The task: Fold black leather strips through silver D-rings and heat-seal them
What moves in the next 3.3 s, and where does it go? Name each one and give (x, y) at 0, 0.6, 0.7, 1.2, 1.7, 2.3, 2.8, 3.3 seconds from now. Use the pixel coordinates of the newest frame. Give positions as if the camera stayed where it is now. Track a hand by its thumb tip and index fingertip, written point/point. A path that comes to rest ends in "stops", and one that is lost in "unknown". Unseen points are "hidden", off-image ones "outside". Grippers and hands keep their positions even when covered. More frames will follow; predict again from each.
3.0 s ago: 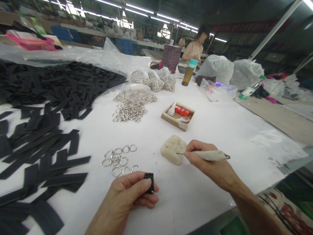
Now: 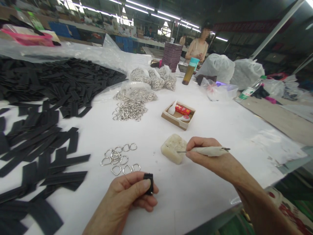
white-handled metal-tipped tool: (206, 151) (210, 155) (206, 153) (213, 152) (204, 151) (240, 190) (192, 194) (185, 189)
folded black strip with D-ring: (149, 183) (149, 184) (148, 184) (148, 184) (148, 184) (145, 187) (130, 198) (130, 198)
left hand: (155, 180)/(157, 190) (155, 180)/(158, 190) (154, 181)/(158, 192) (154, 181)/(157, 192) (154, 180)/(157, 191) (148, 183)/(153, 193) (133, 197)/(142, 202) (134, 194)/(142, 201)
right hand: (189, 154)/(189, 157) (190, 155)/(190, 157) (188, 154)/(188, 157) (191, 152)/(192, 156) (187, 152)/(188, 156) (191, 176)/(193, 172) (159, 195)/(163, 188) (155, 194)/(159, 192)

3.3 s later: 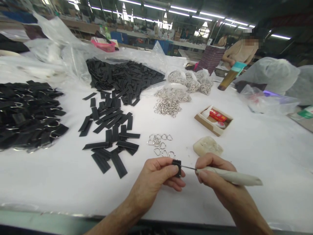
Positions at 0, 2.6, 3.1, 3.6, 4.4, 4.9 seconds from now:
white-handled metal-tipped tool: (227, 176) hidden hidden (180, 182) (167, 174) (163, 172)
folded black strip with D-ring: (177, 168) (58, 157) (54, 153) hidden hidden hidden
left hand: (180, 166)/(185, 173) (59, 159)/(60, 155) (49, 154)/(49, 148) (82, 156)/(85, 153) unknown

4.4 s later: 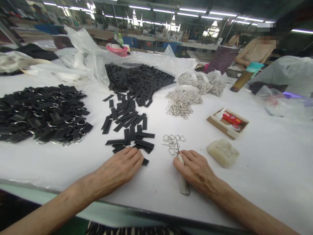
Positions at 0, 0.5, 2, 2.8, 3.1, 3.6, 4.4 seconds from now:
white-handled metal-tipped tool: (182, 172) (179, 170) (185, 161) (186, 157) (190, 177) (182, 189) (182, 172)
black leather strip: (141, 163) (144, 160) (158, 172) (165, 161) (160, 163) (161, 164) (161, 161)
right hand: (182, 160)/(177, 164) (182, 161)/(174, 164) (170, 157)/(173, 158) (171, 155)/(175, 157) (178, 164)/(175, 165) (173, 176)/(170, 188) (168, 164)/(172, 164)

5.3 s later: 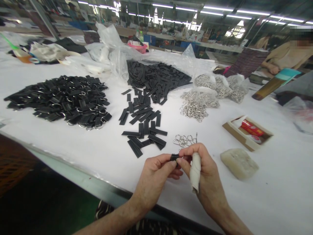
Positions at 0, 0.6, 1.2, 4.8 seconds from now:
white-handled metal-tipped tool: (196, 170) (201, 169) (199, 168) (287, 163)
black leather strip: (175, 159) (177, 157) (177, 157) (213, 168)
left hand: (178, 161)/(185, 160) (181, 161)/(188, 161) (182, 160)/(185, 163) (224, 172)/(216, 175)
right hand: (181, 157)/(184, 157) (184, 157)/(188, 157) (183, 156)/(188, 158) (261, 158)/(268, 165)

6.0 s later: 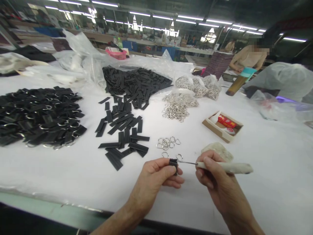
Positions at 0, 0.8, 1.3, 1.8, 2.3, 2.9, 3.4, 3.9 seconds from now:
white-handled metal-tipped tool: (223, 168) (213, 166) (240, 166) (216, 183) (186, 183) (191, 177) (194, 172) (188, 177)
black leather strip: (173, 166) (172, 169) (167, 169) (164, 167) (162, 165) (165, 171) (165, 176) (165, 170)
silver D-ring: (176, 174) (175, 176) (171, 175) (168, 174) (165, 172) (167, 177) (170, 183) hidden
left hand: (177, 167)/(181, 171) (177, 167)/(181, 176) (171, 167)/(173, 175) (169, 165)/(170, 171) (165, 167)/(165, 169) (165, 168)/(167, 171) (165, 170)/(164, 173) (164, 168)/(168, 174)
right hand: (202, 156)/(203, 167) (195, 159)/(196, 170) (217, 155)/(218, 161) (190, 162)/(191, 161) (170, 166)/(171, 165) (171, 166)/(174, 165) (170, 171)/(176, 164) (170, 165)/(174, 164)

